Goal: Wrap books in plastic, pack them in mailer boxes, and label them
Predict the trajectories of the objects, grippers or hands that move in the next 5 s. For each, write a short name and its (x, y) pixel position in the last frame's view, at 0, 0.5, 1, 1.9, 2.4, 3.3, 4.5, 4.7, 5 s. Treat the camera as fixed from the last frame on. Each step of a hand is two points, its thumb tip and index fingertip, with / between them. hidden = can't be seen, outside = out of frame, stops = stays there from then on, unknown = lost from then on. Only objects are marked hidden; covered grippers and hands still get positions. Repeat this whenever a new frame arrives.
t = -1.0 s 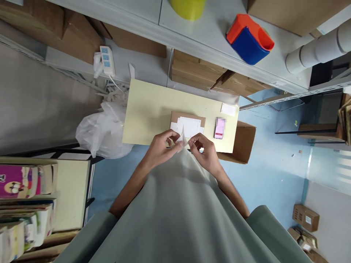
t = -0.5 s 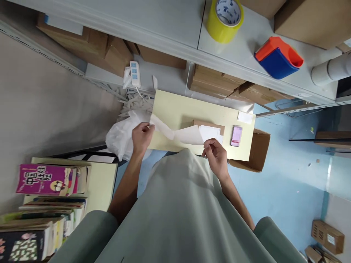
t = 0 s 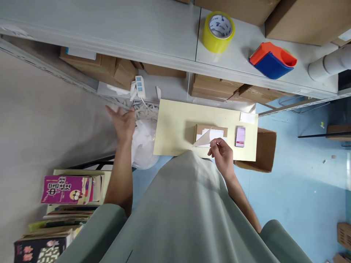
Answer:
white shipping label: (203, 139) (223, 138) (228, 136) (223, 141) (214, 138) (210, 138) stops
right hand: (212, 141)/(211, 147) (224, 143)/(222, 147) (223, 148)/(220, 148) (229, 143)/(229, 148) (222, 139)/(223, 143) (220, 139)/(220, 142) (211, 138)/(213, 141) (206, 133)/(208, 138) (204, 136)/(207, 141)

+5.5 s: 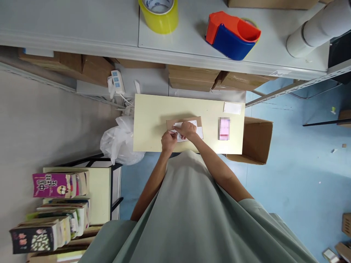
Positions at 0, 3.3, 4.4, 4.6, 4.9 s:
small cardboard mailer box: (185, 129) (268, 156) (240, 137) (229, 132) (230, 134)
white shipping label: (186, 130) (274, 153) (244, 138) (233, 133) (234, 135)
left hand: (176, 133)/(175, 135) (265, 157)/(263, 151) (240, 133)/(241, 131) (233, 129)/(234, 127) (234, 132)/(234, 127)
right hand: (174, 127)/(180, 135) (279, 164)/(273, 164) (238, 143)/(236, 142) (230, 139)/(226, 138) (230, 140)/(227, 140)

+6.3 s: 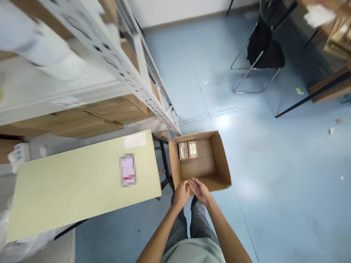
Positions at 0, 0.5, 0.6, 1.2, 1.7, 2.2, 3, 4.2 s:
left hand: (186, 187)/(190, 181) (120, 255)/(131, 232) outside unknown
right hand: (195, 179)/(192, 178) (161, 210)/(157, 207) (127, 238)/(125, 231) outside unknown

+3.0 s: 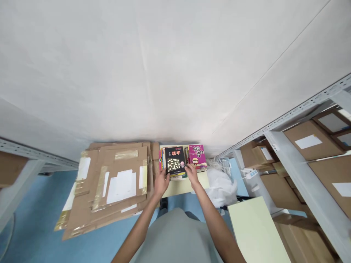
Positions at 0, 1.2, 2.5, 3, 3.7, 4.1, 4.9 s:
black crossword book: (175, 160) (213, 191) outside outside outside outside outside
left hand: (168, 173)/(168, 169) (208, 193)/(204, 194) outside outside outside outside outside
right hand: (184, 166)/(185, 165) (219, 208)/(215, 204) outside outside outside outside outside

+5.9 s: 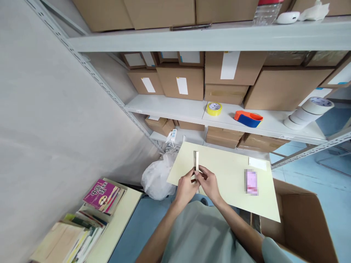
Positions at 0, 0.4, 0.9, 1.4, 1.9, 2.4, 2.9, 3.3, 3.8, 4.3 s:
black crossword book: (196, 162) (191, 171) (192, 163) (193, 162) (196, 174) (191, 167) (191, 170) (192, 168) (192, 172) (188, 169)
left hand: (202, 178)/(200, 167) (183, 174)/(184, 165) (181, 169)/(183, 160) (184, 169)/(184, 161) (181, 171)/(183, 174) (180, 172)/(176, 171) (182, 172)/(179, 170) (182, 166)/(179, 172) (184, 174)/(183, 174) (189, 180)/(190, 174)
right hand: (194, 173)/(193, 168) (203, 166)/(205, 160) (201, 166)/(201, 164) (204, 166)/(203, 161) (208, 169)/(206, 172) (204, 168)/(203, 158) (204, 171)/(204, 167) (203, 168)/(206, 171) (202, 174)/(201, 173) (188, 173)/(190, 181)

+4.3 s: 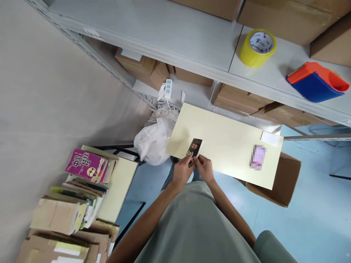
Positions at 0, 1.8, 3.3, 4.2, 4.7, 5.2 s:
black crossword book: (194, 150) (187, 117) stops
translucent plastic wrapping sheet: hidden (126, 139) (148, 139) (181, 137) (212, 148) (219, 149)
left hand: (194, 161)/(195, 153) (113, 152)/(119, 151) (137, 149)/(140, 146) (166, 148)/(169, 139) (191, 146)/(187, 146) (206, 142)/(209, 145)
right hand: (194, 156)/(195, 163) (131, 140)/(142, 125) (160, 136)/(160, 136) (180, 141)/(191, 130) (223, 156)/(233, 150) (227, 159)/(233, 149)

